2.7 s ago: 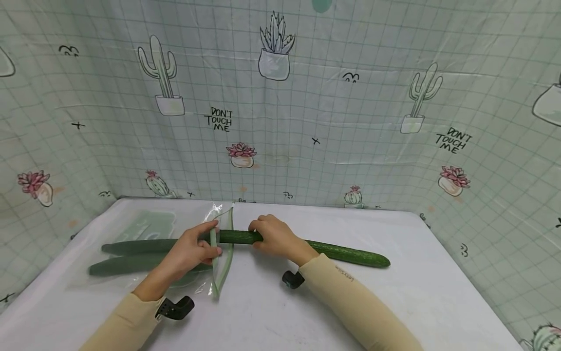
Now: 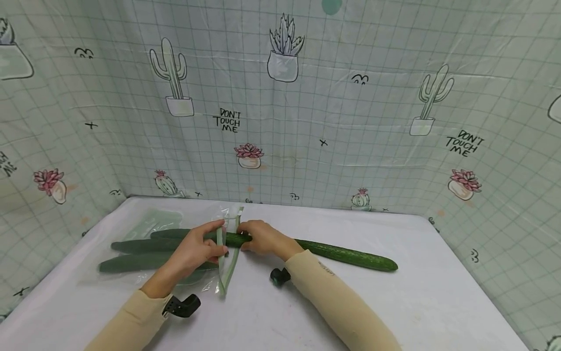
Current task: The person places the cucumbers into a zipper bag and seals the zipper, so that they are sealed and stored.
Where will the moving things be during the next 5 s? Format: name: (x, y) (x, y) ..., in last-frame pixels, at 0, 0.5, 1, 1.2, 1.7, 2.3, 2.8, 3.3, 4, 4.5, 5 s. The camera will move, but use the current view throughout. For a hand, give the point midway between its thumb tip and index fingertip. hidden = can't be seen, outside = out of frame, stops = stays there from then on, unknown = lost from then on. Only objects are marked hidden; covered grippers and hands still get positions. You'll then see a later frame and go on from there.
green cucumber: (203, 236) (204, 236) (195, 235) (189, 234) (182, 233) (177, 233) (172, 232) stops
left hand: (230, 232) (229, 232) (230, 232) (229, 232) (229, 232) (227, 229) (225, 228) (225, 228) (225, 229) (224, 227) (222, 217)
right hand: (242, 240) (254, 240) (248, 239) (242, 238) (235, 237) (229, 243) (227, 244) (252, 239) (318, 245) (356, 250) (365, 260)

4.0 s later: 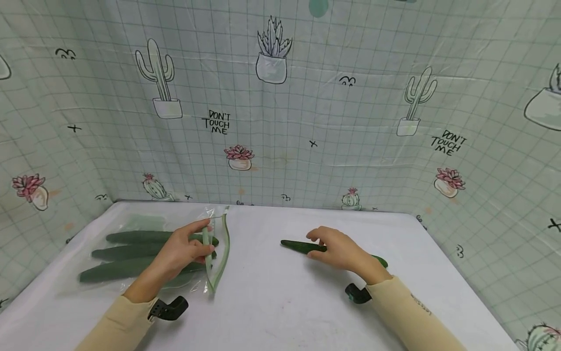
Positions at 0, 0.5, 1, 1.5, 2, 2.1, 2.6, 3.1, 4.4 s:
green cucumber: (335, 253) (335, 253) (335, 255) (314, 252) (265, 236) (255, 234) (227, 231) (220, 229) (218, 233)
left hand: (216, 232) (215, 230) (213, 219) (217, 224) (217, 227) (219, 227) (220, 230) stops
right hand: (309, 245) (347, 249) (356, 258) (336, 254) (289, 239) (281, 236) (256, 232) (247, 229) (252, 230)

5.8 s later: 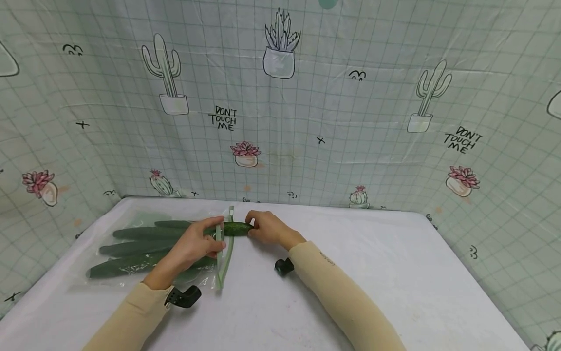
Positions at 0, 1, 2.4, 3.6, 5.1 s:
green cucumber: (207, 227) (189, 225) (176, 223) (170, 221) (170, 221)
left hand: (228, 229) (227, 227) (222, 222) (225, 232) (229, 200)
right hand: (249, 228) (232, 232) (226, 235) (231, 206) (232, 212)

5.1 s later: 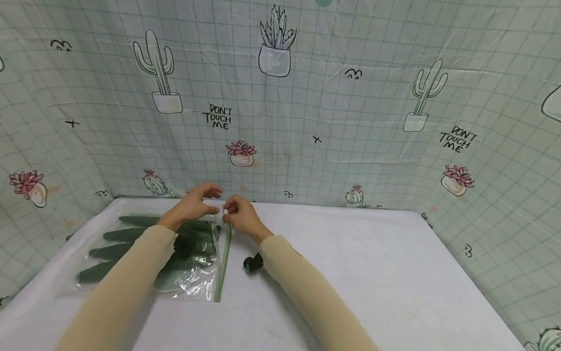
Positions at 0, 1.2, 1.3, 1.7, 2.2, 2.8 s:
right hand: (228, 212) (230, 217) (230, 220) (229, 229) (227, 253) (222, 281)

